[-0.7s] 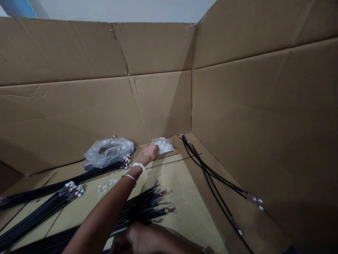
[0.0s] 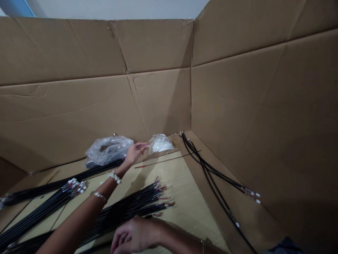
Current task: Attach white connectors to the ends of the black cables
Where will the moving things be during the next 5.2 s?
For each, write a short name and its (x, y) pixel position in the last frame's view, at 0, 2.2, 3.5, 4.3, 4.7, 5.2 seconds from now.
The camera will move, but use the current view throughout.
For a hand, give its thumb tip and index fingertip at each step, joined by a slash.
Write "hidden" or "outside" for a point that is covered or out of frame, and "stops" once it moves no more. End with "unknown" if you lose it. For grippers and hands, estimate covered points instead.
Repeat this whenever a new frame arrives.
left hand: (148, 146)/(147, 146) (155, 149)/(157, 151) (116, 171)/(118, 172) (159, 151)/(157, 147) (154, 144)/(153, 146) (132, 153)/(129, 156)
right hand: outside outside outside/(116, 253) outside/(121, 253) outside/(117, 253) outside

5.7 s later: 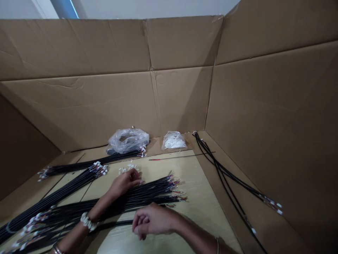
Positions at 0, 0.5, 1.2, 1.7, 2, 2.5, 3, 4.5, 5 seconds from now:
handful of small white connectors: (129, 168) (129, 168) (131, 168) (133, 166) (134, 165) (138, 164) (135, 167) hidden (138, 166)
left hand: (143, 181)/(137, 180) (129, 169)/(127, 172) (133, 177)/(128, 165) (139, 168)/(135, 160) (134, 169)/(136, 164) (142, 163)/(143, 163) (121, 155)/(128, 158) unknown

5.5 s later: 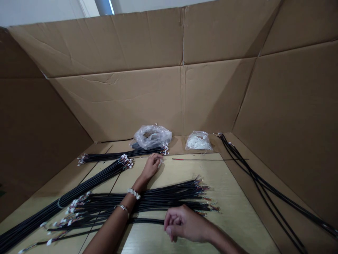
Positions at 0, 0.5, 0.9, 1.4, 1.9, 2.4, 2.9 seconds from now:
left hand: (158, 160)/(162, 159) (150, 155)/(154, 160) (154, 158)/(156, 164) (154, 160)/(156, 163) stops

